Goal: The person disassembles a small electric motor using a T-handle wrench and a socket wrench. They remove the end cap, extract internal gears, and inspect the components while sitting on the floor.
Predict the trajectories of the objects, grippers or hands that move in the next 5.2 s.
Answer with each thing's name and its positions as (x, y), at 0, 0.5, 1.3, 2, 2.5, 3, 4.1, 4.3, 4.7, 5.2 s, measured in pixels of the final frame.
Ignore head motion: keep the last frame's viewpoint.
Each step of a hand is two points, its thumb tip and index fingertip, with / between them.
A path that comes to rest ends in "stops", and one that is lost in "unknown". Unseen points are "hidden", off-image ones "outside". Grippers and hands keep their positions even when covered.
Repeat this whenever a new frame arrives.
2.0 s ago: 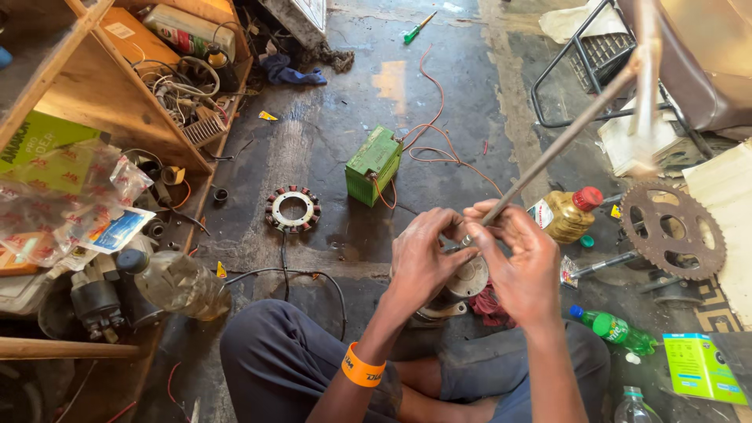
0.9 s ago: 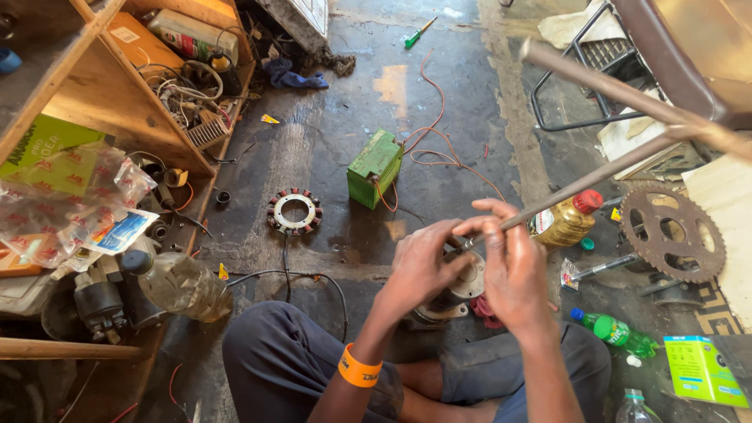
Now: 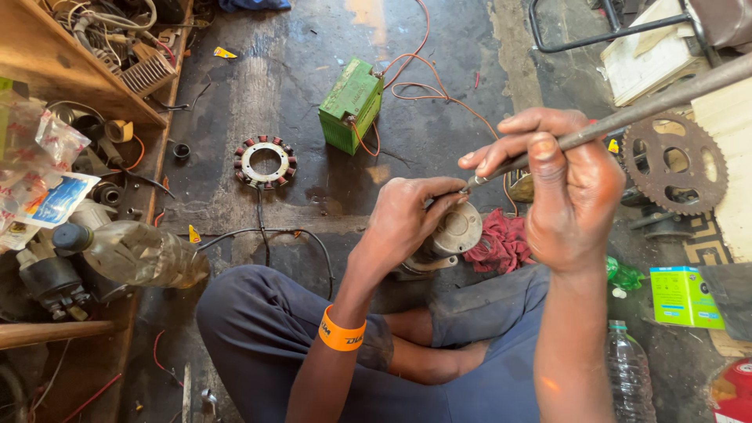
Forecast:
T-handle wrench: (652, 106) (624, 104) (427, 198) stops
long through bolt: (465, 192) (469, 189) (451, 179) (323, 197) hidden hidden hidden (293, 235) stops
double-ended ring spanner: hidden hidden (215, 422) (215, 422) (215, 422) (215, 422) (215, 422) (215, 422) (215, 422) outside
cylindrical motor body with end cap: (457, 230) (457, 230) (437, 230) (434, 234) (443, 230) (442, 240) stops
starter gear housing with solenoid: (423, 260) (423, 260) (412, 257) (390, 252) (397, 247) (401, 253) stops
left hand: (463, 199)/(462, 186) (461, 200)/(463, 183) (450, 182)/(453, 161) (325, 173)/(307, 143) (330, 194)/(332, 192) (395, 173)/(395, 167) (214, 150)/(218, 147) (214, 160)/(218, 155) (269, 367)/(230, 324) (219, 408)/(209, 390)
right hand: (537, 139)/(510, 133) outside/(649, 56) (447, 236)/(443, 236) (447, 230)/(450, 222) (450, 241)/(449, 231) (446, 279)/(473, 190) (357, 348)/(356, 318) (433, 349)/(432, 325) (525, 297)/(519, 289) (449, 372)/(438, 354)

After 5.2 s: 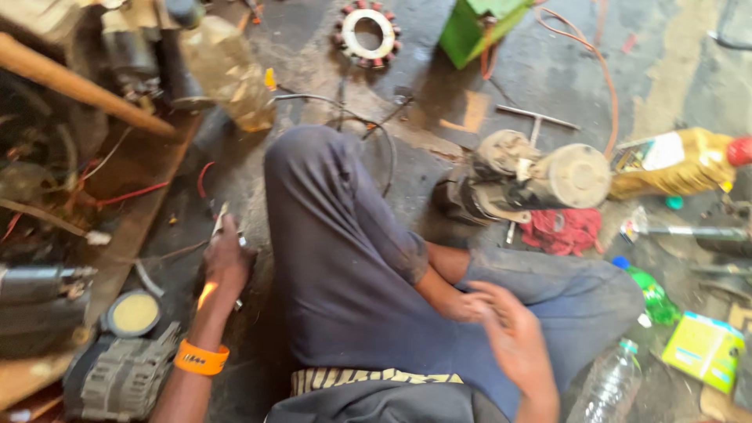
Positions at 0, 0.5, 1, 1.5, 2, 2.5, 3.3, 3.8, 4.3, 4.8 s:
double-ended ring spanner: (240, 268) (336, 261) (516, 247) (516, 228) (514, 225) (517, 209) (602, 208) (622, 178) (568, 109) (431, 163)
cylindrical motor body with end cap: (569, 177) (569, 177) (569, 177) (578, 172) (574, 167) (572, 168) (581, 165) stops
starter gear housing with solenoid: (493, 179) (493, 179) (493, 179) (505, 182) (508, 185) (507, 185) (513, 184) stops
left hand: (240, 244)/(236, 225) (352, 207)/(377, 186) (507, 148)/(526, 94) (514, 204)/(521, 148) (518, 208)/(546, 162) (515, 197)/(536, 166) (524, 196)/(535, 165) (525, 197)/(535, 161) (526, 191)/(521, 164) (517, 197)/(530, 148)
right hand: (478, 306)/(471, 287) (378, 298)/(368, 265) (535, 259)/(497, 262) (504, 231)/(514, 215) (528, 220)/(496, 206) (519, 219)/(500, 206) (637, 228)/(655, 205) (667, 189)/(694, 168) (571, 82)/(586, 59) (453, 191)/(431, 155)

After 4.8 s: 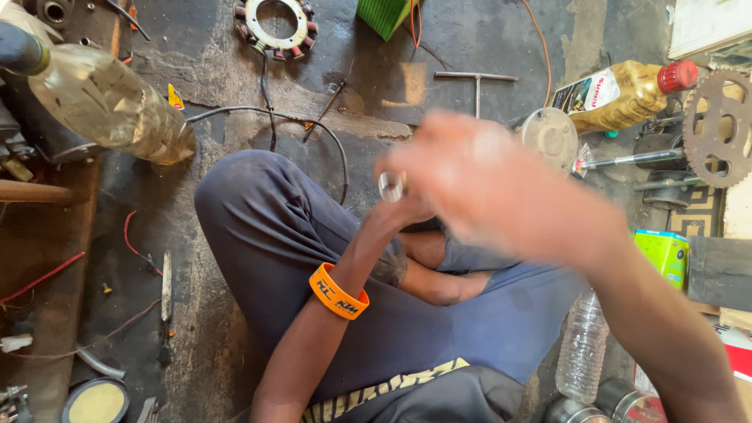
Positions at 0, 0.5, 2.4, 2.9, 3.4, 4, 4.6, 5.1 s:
double-ended ring spanner: (399, 186) (522, 322) hidden hidden (498, 325) (497, 306) (506, 284) (487, 203)
cylindrical motor body with end cap: (548, 139) (540, 145) (562, 151) (562, 151) (562, 151) (562, 151) (548, 149) (561, 149)
starter gear housing with solenoid: (478, 166) (481, 168) hidden (493, 179) (493, 179) (493, 179) (479, 170) (481, 171)
small terminal nut: (502, 156) (498, 159) hidden hidden hidden (522, 162) stops
left hand: (486, 184)/(491, 130) (495, 171)/(494, 152) (506, 174)/(507, 152) (491, 174)/(496, 149) (501, 172)/(506, 147) (496, 175)/(507, 138) (488, 175)/(501, 124) (502, 186)/(520, 109)
right hand: (425, 201)/(392, 168) (534, 306)/(529, 280) unknown

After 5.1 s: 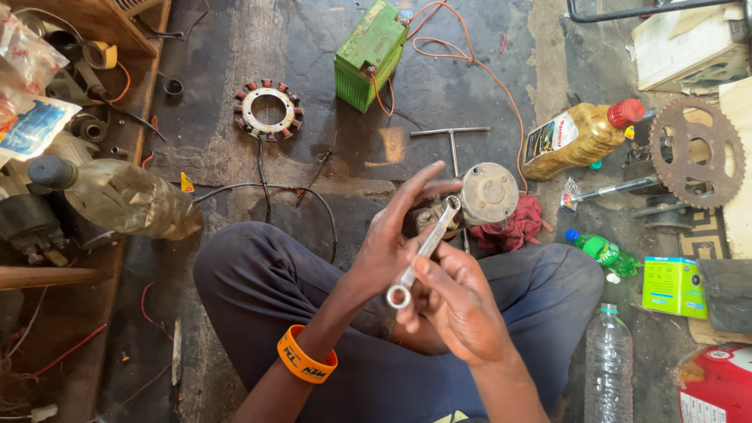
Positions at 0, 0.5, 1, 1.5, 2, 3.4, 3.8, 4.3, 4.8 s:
double-ended ring spanner: (425, 250) (410, 245) (535, 254) (532, 274) (486, 302) (449, 376) (460, 409) (451, 371) (451, 371)
cylindrical motor body with end cap: (486, 194) (486, 197) (482, 192) (485, 196) (488, 195) (476, 198) (476, 198) (481, 197) (471, 196)
left hand: (442, 232)/(436, 167) (437, 236)/(445, 188) (439, 228)/(449, 192) (446, 232)/(436, 192) (447, 225)/(449, 186) (322, 144)/(319, 140) (434, 179)/(424, 143) (459, 235)/(464, 168) (454, 225)/(453, 193)
right hand: (423, 258)/(407, 260) (407, 255)/(391, 261) (565, 269)/(539, 267) (541, 282)/(520, 283) (493, 314)/(481, 322) (463, 402)/(459, 384) (480, 387)/(484, 373) (455, 244)/(460, 161) (439, 237)/(451, 166)

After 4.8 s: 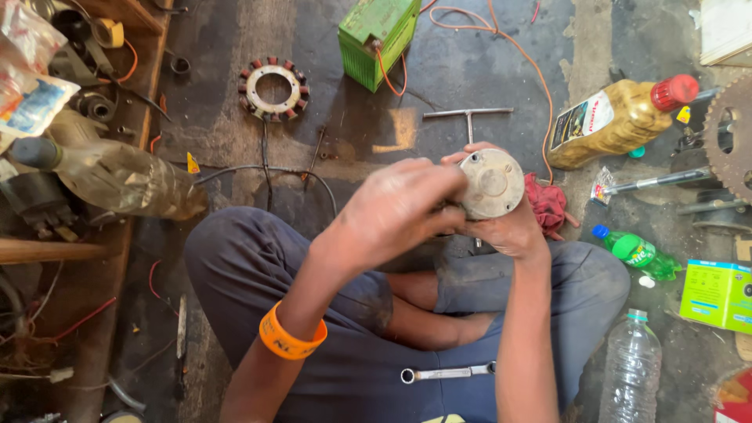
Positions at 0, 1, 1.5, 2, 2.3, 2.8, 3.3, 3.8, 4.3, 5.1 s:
cylindrical motor body with end cap: (489, 184) (476, 190) (471, 190) (469, 188) (468, 189) (474, 186) (477, 190) stops
starter gear housing with solenoid: (436, 209) (412, 206) (421, 225) (409, 211) (402, 210) (408, 202) (412, 204) stops
left hand: (460, 222)/(459, 187) (435, 244)/(424, 181) (428, 204)/(449, 179) (425, 206)/(417, 193) (420, 212)/(422, 196) (428, 220)/(431, 156) (426, 227)/(430, 182) stops
right hand: (447, 230)/(468, 151) (429, 223)/(458, 162) (428, 221)/(441, 176) (427, 224)/(446, 173) (426, 224)/(442, 176) (435, 224)/(454, 163) (429, 221)/(451, 172) (429, 221)/(452, 173) (429, 222)/(448, 175) (431, 221)/(457, 166)

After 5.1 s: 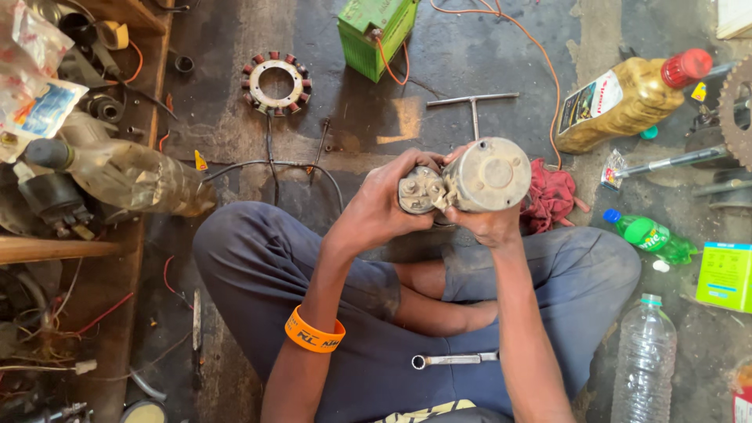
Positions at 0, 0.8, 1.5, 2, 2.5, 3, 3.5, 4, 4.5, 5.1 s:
cylindrical motor body with end cap: (489, 176) (588, 148) (577, 163) (584, 179) (587, 173) (594, 158) (596, 196) (623, 196) (610, 177) (571, 185)
starter gear housing with solenoid: (423, 193) (438, 191) stops
right hand: (440, 208)/(466, 150) (611, 175)/(558, 131) (649, 162)/(550, 152) (649, 175)/(570, 167) (653, 171)/(560, 159) (564, 182)/(555, 130) (508, 189)/(621, 151) (560, 172)/(670, 152) (693, 194)/(561, 158) (631, 183)/(537, 180)

